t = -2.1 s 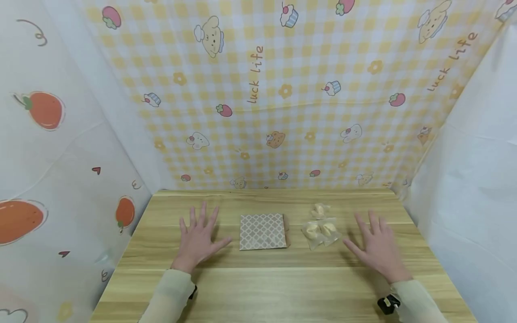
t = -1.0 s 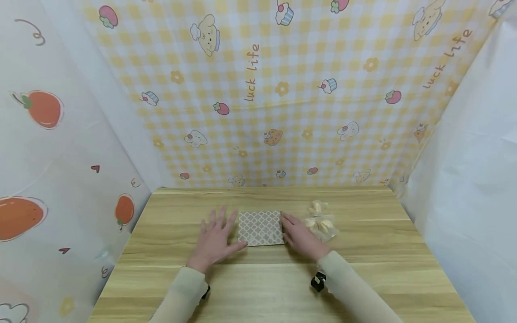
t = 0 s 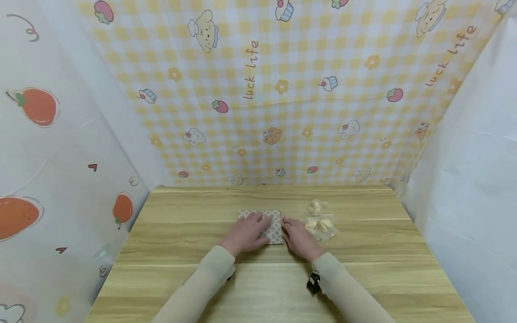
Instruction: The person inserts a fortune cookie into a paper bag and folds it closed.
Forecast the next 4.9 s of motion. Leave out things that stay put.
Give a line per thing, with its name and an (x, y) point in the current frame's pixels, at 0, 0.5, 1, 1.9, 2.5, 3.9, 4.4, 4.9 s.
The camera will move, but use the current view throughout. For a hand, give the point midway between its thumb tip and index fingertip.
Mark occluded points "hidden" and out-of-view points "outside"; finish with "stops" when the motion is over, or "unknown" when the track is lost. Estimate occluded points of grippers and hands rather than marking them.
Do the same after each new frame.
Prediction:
left hand: (268, 230) (281, 231) (281, 231) (282, 236) (275, 238) (264, 227) stops
right hand: (279, 231) (278, 231) (279, 232) (279, 231) (279, 232) (280, 232) (279, 230) (299, 223)

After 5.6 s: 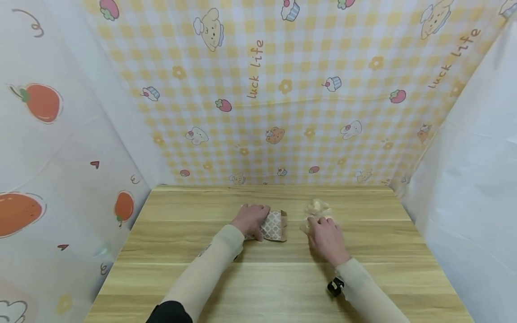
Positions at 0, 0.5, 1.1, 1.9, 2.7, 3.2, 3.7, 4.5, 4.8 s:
wrapped fortune cookie: (309, 224) (302, 220) (286, 225) hidden hidden hidden hidden hidden hidden
right hand: (308, 229) (301, 223) (283, 226) (280, 225) (275, 227) (275, 230) (274, 231) (271, 231) (270, 230)

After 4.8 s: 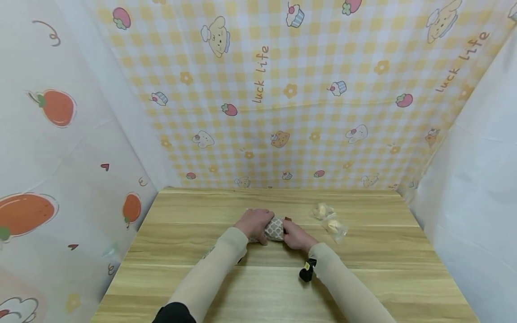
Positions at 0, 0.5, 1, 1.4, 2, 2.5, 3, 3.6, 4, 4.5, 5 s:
wrapped fortune cookie: (334, 227) (334, 227) (334, 227) (334, 227) (334, 227) (334, 227) (334, 228) (328, 229) (323, 228) (301, 227) (286, 229)
right hand: (275, 233) (277, 236) (273, 239) (273, 238) (276, 232) (322, 221) (336, 233) (331, 234) (325, 230) (303, 228) (287, 228)

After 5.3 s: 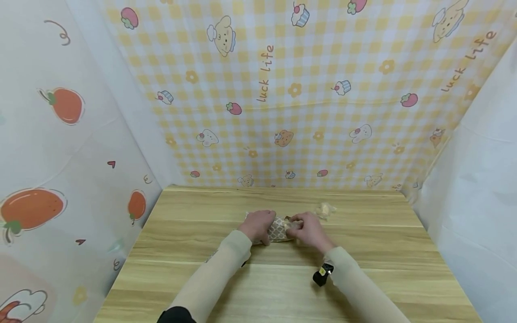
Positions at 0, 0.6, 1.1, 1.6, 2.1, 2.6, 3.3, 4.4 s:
right hand: (286, 228) (286, 230) (283, 229) (280, 230) (275, 232) stops

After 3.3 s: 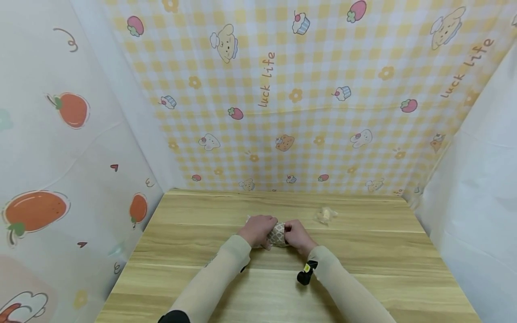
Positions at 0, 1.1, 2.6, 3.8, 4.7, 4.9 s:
wrapped fortune cookie: (326, 214) (326, 214) (326, 214) (324, 214) (308, 222) (303, 223)
right hand: (278, 238) (276, 240) (296, 226) (321, 212) (307, 223) (303, 225)

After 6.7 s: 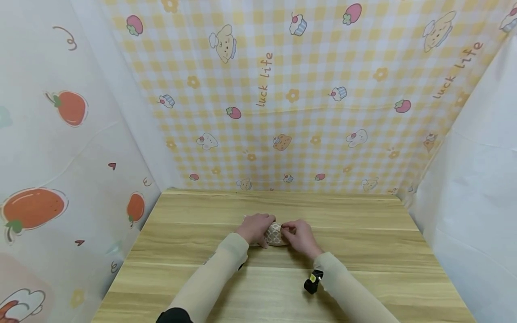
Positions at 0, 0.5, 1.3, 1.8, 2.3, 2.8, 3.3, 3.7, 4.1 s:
left hand: (268, 238) (268, 238) (269, 235) (270, 236) (271, 238) (271, 238) (275, 237) (275, 232) (275, 223)
right hand: (278, 231) (281, 232) (275, 233) (274, 237) (271, 236) (270, 237) (277, 232) (282, 227) (291, 213)

